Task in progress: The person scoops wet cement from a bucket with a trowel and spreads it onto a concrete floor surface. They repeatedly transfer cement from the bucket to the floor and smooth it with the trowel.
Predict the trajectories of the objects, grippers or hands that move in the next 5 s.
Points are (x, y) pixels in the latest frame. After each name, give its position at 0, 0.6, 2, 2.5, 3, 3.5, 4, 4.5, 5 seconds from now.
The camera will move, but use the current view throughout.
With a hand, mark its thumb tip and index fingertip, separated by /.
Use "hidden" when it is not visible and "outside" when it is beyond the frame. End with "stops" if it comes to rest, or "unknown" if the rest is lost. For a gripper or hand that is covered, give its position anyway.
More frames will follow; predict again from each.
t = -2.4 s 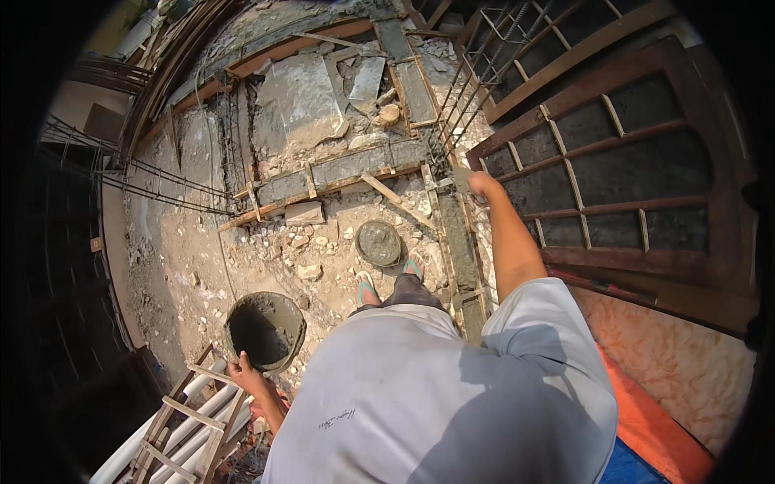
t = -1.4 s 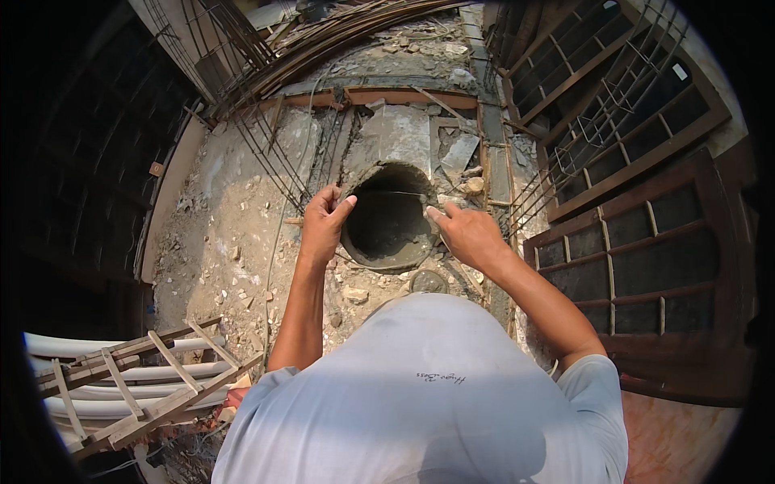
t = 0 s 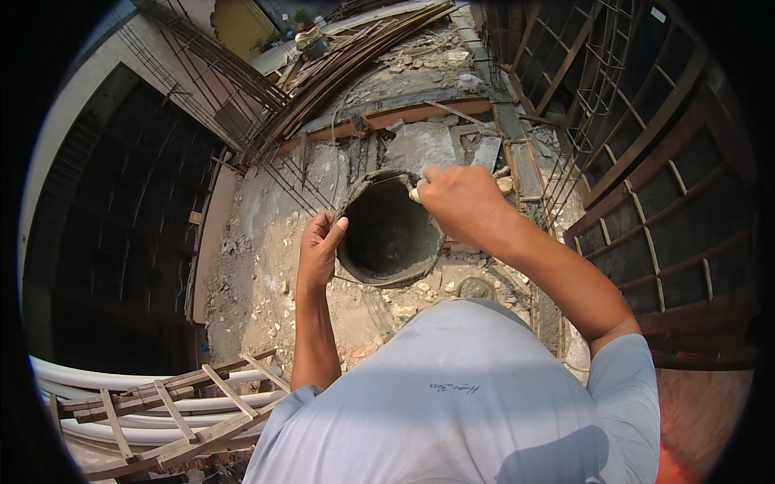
cement-coated bucket: (387, 230) (377, 222) (412, 247) (417, 251) (434, 246) (451, 238) (411, 276) (376, 315) (368, 263)
trowel with pale handle: (409, 190) (396, 224) (440, 244) (435, 269) (443, 271) (490, 248) (558, 255) (567, 231) (473, 213)
left hand: (341, 218)/(332, 225) (337, 215)/(329, 221) (394, 235)/(379, 236) (398, 238)/(380, 241) (414, 245)/(403, 252) (426, 239)/(420, 249) (380, 281)/(376, 295) (349, 324)/(342, 338) (347, 280)/(337, 276)
right hand: (441, 209)/(442, 204) (440, 236)/(431, 220) (457, 253)/(460, 242) (452, 277)/(456, 271) (465, 282)/(466, 278) (519, 267)/(516, 263) (569, 267)/(568, 267) (573, 235)/(575, 243) (514, 235)/(508, 215)

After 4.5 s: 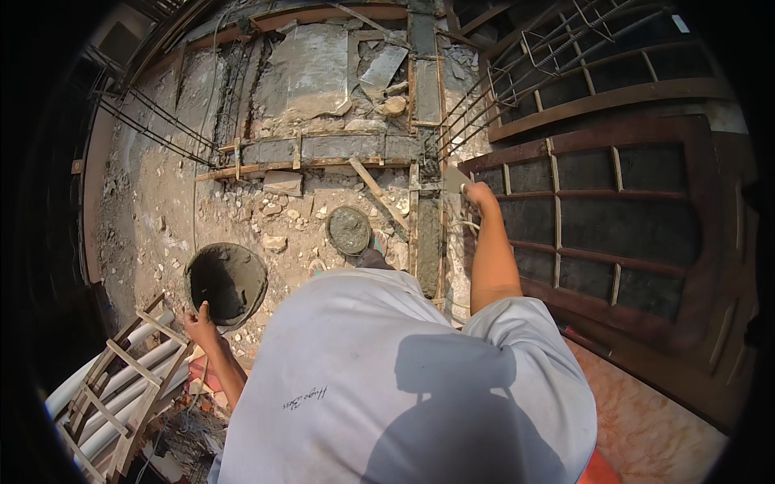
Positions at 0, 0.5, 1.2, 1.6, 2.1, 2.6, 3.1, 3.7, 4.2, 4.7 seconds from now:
cement-coated bucket: (226, 284) (201, 243) (196, 227) (216, 221) (225, 189) (213, 196) (181, 201) (196, 201) (216, 223) (214, 223)
trowel with pale handle: (457, 181) (312, 184) (221, 198) (238, 209) (245, 190) (237, 216) (209, 247) (237, 225) (271, 209) (257, 212)
left hand: (202, 300)/(197, 317) (184, 267)/(174, 263) (177, 243)/(168, 249) (188, 235)/(178, 241) (176, 220)/(165, 216) (162, 234)/(148, 225) (163, 244)/(148, 239) (173, 244)/(160, 242) (193, 245)/(176, 242) (176, 252)/(162, 250)
right hand: (463, 187)/(465, 197) (363, 221)/(360, 190) (284, 209)/(248, 198) (285, 223)/(262, 205) (299, 211)/(281, 188) (315, 218)/(284, 207) (314, 295)/(278, 261) (310, 232)/(287, 215) (364, 195)/(328, 188) (329, 200)/(293, 193)

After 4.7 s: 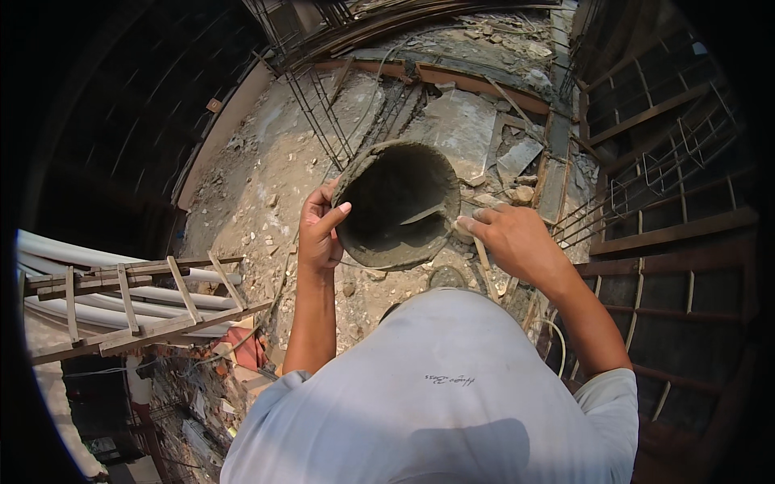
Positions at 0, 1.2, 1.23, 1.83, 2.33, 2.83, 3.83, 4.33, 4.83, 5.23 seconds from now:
cement-coated bucket: (396, 204) (310, 228) (311, 229) (308, 225) (295, 233) (291, 240) (328, 244) (366, 242) (406, 222) (349, 253)
trowel with pale handle: (432, 217) (330, 243) (332, 241) (329, 248) (324, 219) (314, 211) (373, 237) (396, 259) (412, 247) (504, 282)
left hand: (349, 207)/(335, 199) (272, 229)/(263, 217) (274, 230)/(265, 218) (265, 229)/(258, 220) (262, 237)/(253, 227) (262, 244)/(253, 232) (313, 229)/(306, 216) (357, 227)/(346, 213) (369, 214)/(365, 199) (324, 238)/(314, 243)
right hand: (493, 233)/(468, 216) (373, 266)/(359, 245) (374, 267)/(363, 246) (374, 265)/(370, 247) (373, 249)/(360, 228) (361, 255)/(348, 234) (394, 253)/(400, 236) (411, 275)/(418, 266) (445, 280)/(445, 268) (518, 324)/(517, 318)

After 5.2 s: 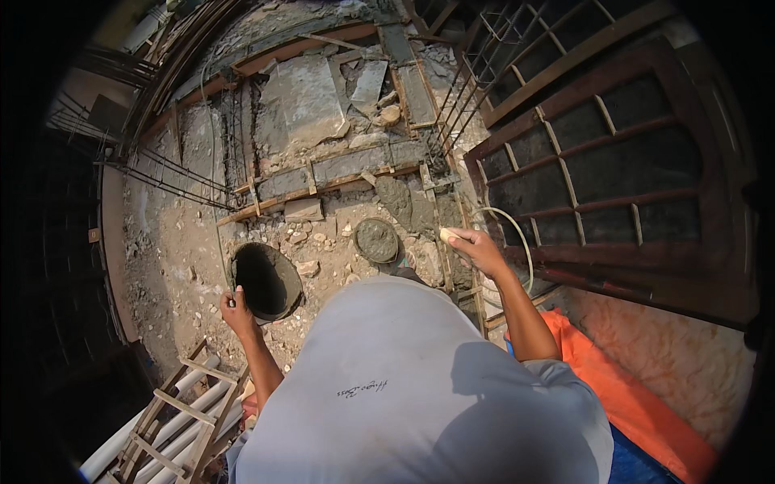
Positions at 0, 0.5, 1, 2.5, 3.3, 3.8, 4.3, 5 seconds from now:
cement-coated bucket: (266, 282) (241, 315) (270, 255) (263, 225) (266, 236) (275, 212) (249, 313) (266, 317)
trowel with pale handle: (412, 212) (457, 156) (317, 219) (231, 290) (273, 264) (275, 263) (435, 179) (480, 214)
left hand: (238, 287)/(235, 296) (209, 332)/(214, 347) (213, 305)/(207, 307) (196, 309)/(190, 310) (212, 299)/(202, 299) (225, 261)/(220, 265) (230, 321)/(234, 333) (248, 329)/(251, 330)
right hand: (448, 241)/(446, 234) (460, 175)/(464, 172) (381, 245)/(372, 216) (275, 302)/(250, 291) (297, 268)/(288, 252) (322, 272)/(312, 258) (457, 221)/(462, 202) (484, 239)/(491, 239)

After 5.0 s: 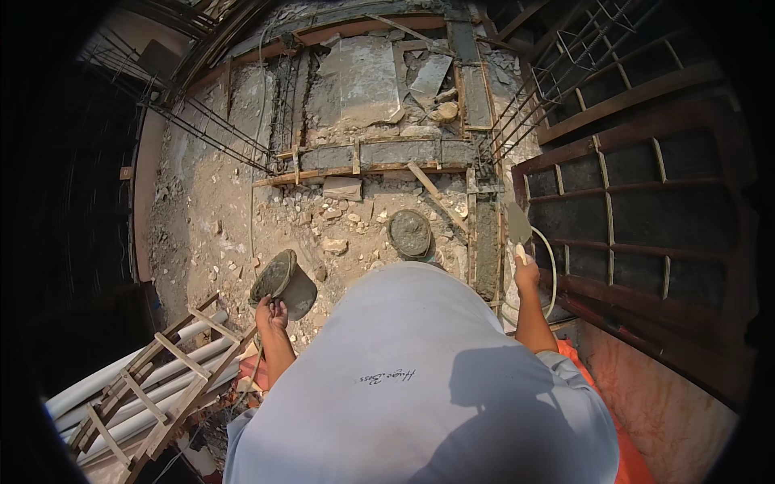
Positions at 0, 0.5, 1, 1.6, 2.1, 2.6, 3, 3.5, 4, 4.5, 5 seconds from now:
cement-coated bucket: (283, 284) (299, 276) (296, 227) stops
trowel with pale handle: (518, 230) (519, 310) (510, 270) (504, 296) (445, 265) (426, 255) (422, 221) (417, 220) (399, 221) (411, 256) (410, 250)
left hand: (264, 295)/(267, 296) (277, 275)/(277, 276) (244, 259)/(244, 265) (346, 195)/(342, 192) (371, 240)/(368, 216) (353, 236)/(354, 221) (353, 229)/(354, 216) (359, 229)/(356, 217) (354, 232)/(353, 219) (352, 234)/(352, 220) (348, 232)/(354, 218)
right hand: (517, 256)/(523, 257) (514, 326)/(522, 335) (501, 290)/(504, 294) (478, 313)/(474, 311) (423, 272)/(430, 283) (401, 249)/(406, 259) (402, 225)/(408, 231) (405, 237)/(414, 237) (391, 242)/(398, 239) (395, 260)/(398, 267) (404, 248)/(396, 254)

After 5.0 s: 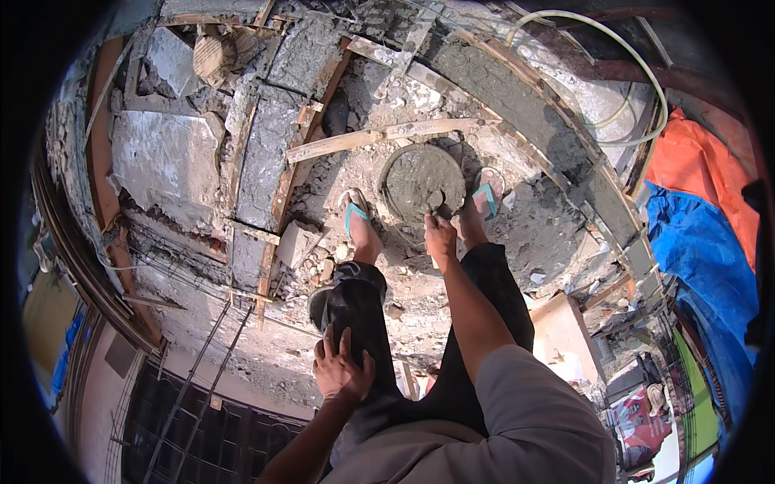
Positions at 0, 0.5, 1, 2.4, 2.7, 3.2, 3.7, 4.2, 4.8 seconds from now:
trowel with pale handle: (434, 203) (431, 214) (485, 147) (377, 237) (387, 194) (386, 92) (376, 68) (360, 110) (380, 65)
cement-coated bucket: (423, 185) (423, 185) (423, 185) (423, 185) (427, 188) (473, 120) (507, 79) (479, 90) (494, 95)
left hand: (364, 354)/(345, 327) (361, 352)/(343, 324) (368, 346)/(347, 322) (370, 352)/(349, 326) (367, 330)/(346, 313) (418, 196)/(419, 186) (407, 160)/(411, 151) (391, 156)/(412, 140) (385, 154)/(418, 137)
right hand: (426, 214)/(428, 225) (434, 238)/(433, 244) (484, 182)/(485, 182) (413, 260)/(415, 240) (416, 247)/(425, 223) (444, 181)/(453, 148) (452, 140)/(455, 121) (445, 153)/(438, 128) (468, 138)/(474, 102)

